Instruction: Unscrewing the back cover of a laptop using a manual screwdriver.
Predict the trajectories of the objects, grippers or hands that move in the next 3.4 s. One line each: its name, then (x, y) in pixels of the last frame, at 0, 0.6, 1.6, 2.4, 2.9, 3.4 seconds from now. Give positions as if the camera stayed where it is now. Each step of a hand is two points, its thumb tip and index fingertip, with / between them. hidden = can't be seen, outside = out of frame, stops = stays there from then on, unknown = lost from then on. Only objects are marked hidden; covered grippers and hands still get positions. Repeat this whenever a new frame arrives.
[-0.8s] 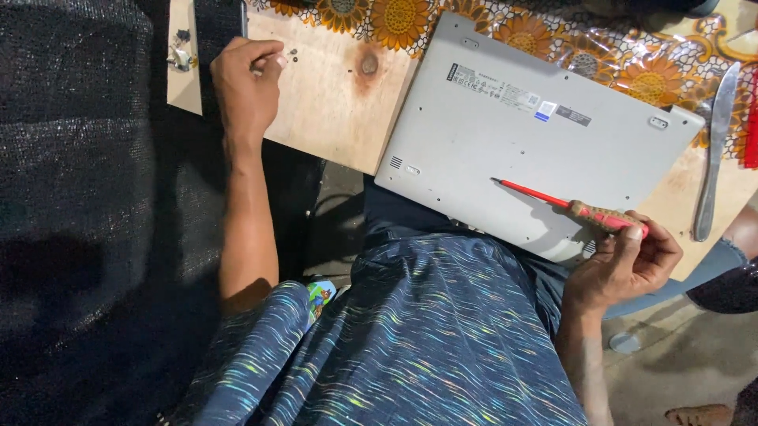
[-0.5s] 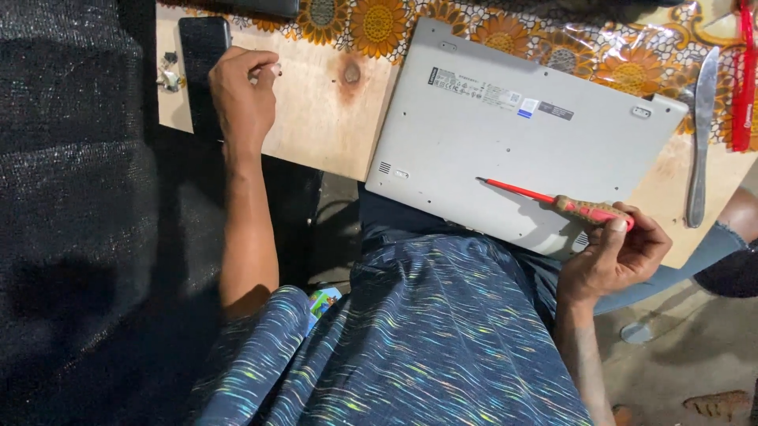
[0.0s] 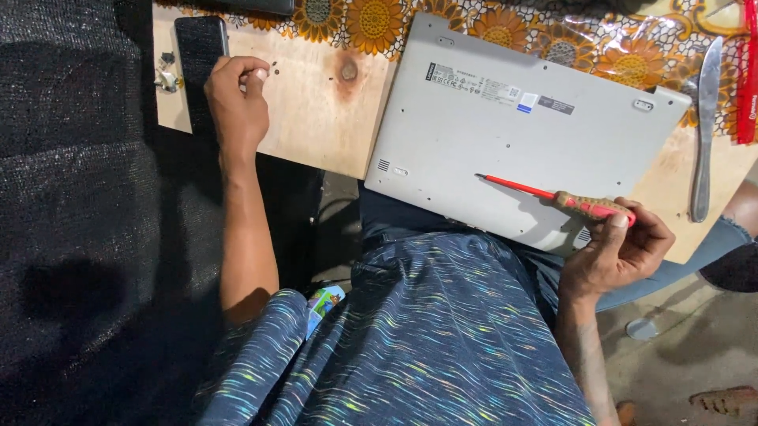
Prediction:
red screwdriver: (557, 196) (557, 197) (557, 199) (557, 198) (564, 190) (628, 59)
right hand: (626, 218)/(635, 216) (626, 218)/(634, 217) (626, 221)/(636, 217) (625, 220)/(635, 217) (637, 210)/(654, 210) (705, 83)/(714, 80)

